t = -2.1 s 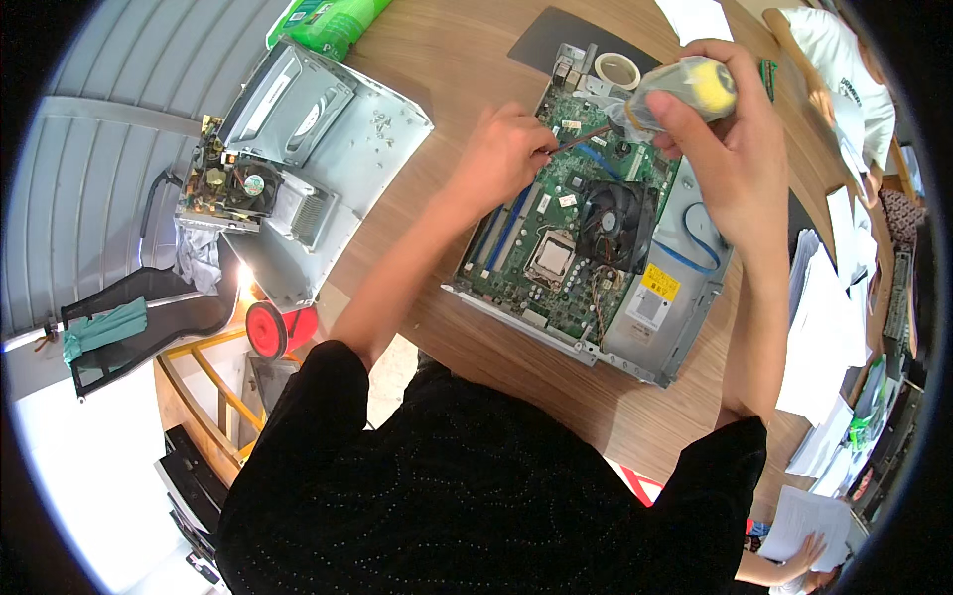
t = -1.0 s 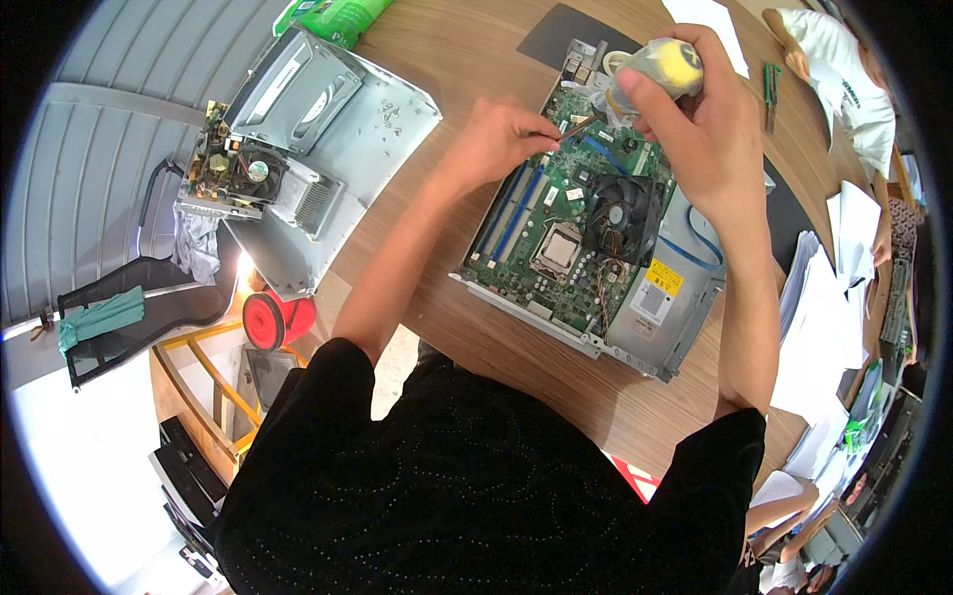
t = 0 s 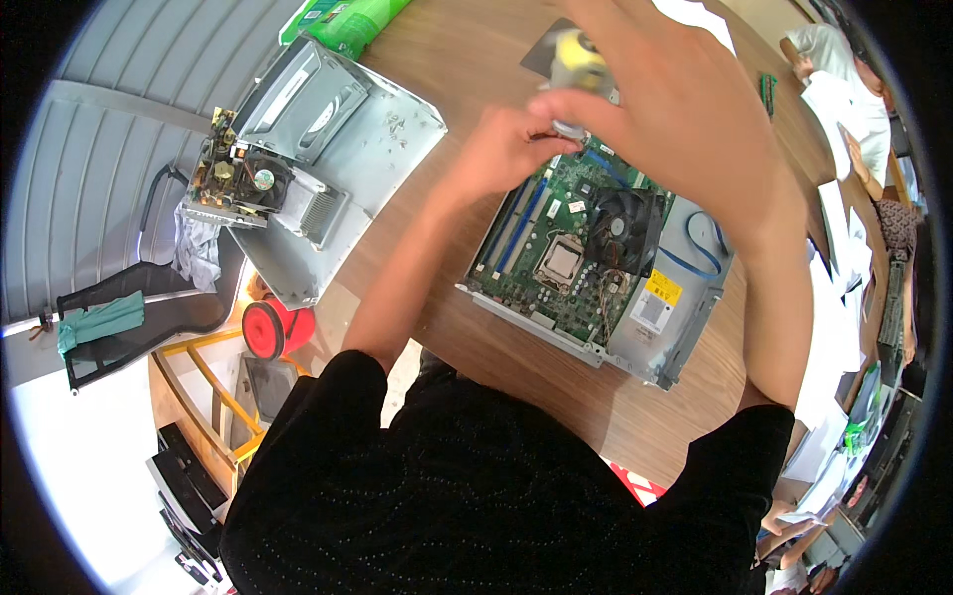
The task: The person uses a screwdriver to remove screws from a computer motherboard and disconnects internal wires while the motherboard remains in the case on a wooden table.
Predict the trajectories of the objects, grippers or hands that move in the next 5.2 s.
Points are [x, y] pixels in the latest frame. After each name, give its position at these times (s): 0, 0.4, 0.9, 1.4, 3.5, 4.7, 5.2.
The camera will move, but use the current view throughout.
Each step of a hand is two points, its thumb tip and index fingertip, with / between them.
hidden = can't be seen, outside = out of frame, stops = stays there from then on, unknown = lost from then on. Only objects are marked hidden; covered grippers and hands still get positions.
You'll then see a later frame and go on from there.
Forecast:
screwdriver with plastic-wrapped yellow and black handle: [576, 79] [585, 77] [577, 94] [591, 91] [683, 212] [677, 354] [678, 352]
left hand: [569, 148]/[574, 125] [566, 144]/[573, 122] [568, 151]/[574, 138] [577, 151]/[580, 139] [611, 192]/[615, 182] [387, 124]/[392, 118] [401, 119]/[402, 114]
right hand: [563, 79]/[600, 40] [563, 63]/[592, 22] [568, 97]/[582, 38] [580, 97]/[584, 32] [663, 222]/[704, 183] [733, 340]/[713, 319] [733, 338]/[714, 318]

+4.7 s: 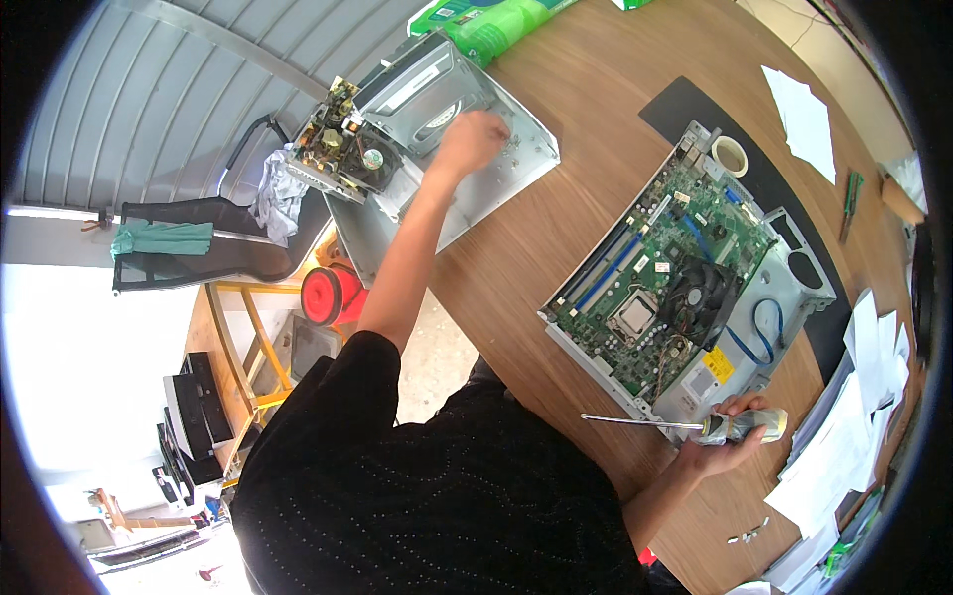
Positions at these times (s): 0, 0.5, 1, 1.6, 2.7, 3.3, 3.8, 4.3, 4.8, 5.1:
small metal screw: hidden hidden hidden [595, 337] [607, 337] [604, 333] [615, 308] stops
left hand: [501, 139]/[505, 134] [515, 138]/[517, 133] [515, 147]/[513, 140] [581, 338]/[590, 330] [590, 337]/[600, 322] [590, 334]/[600, 323] [611, 298]/[615, 287] stops
right hand: [765, 428]/[753, 404] [766, 426]/[754, 403] [770, 430]/[756, 406] [762, 473]/[752, 428] [762, 476]/[757, 426] [747, 487]/[753, 440] [743, 488]/[755, 439] [749, 486]/[761, 433] stops

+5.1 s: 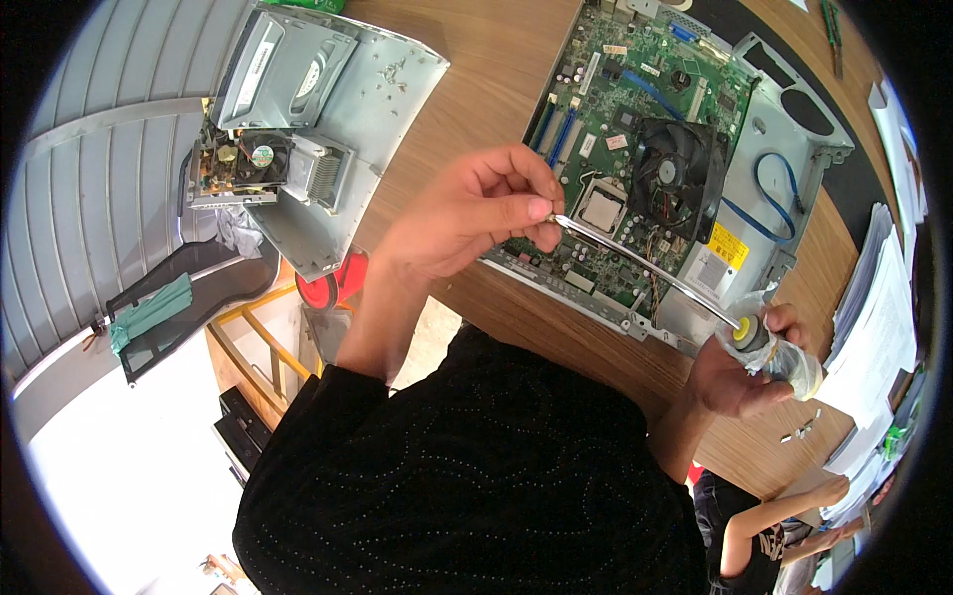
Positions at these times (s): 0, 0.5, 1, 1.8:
screwdriver with plastic-wrapped yellow and black handle: [742, 329] [734, 333] [723, 312] [730, 200]
small metal screw: [551, 217] [555, 207] [537, 195] hidden
left hand: [542, 206]/[543, 192] [547, 202]/[546, 186] [525, 190]/[525, 172] [593, 157]/[596, 156]
right hand: [788, 402]/[792, 334] [774, 417]/[787, 343] [774, 391]/[776, 321] [748, 212]/[778, 167]

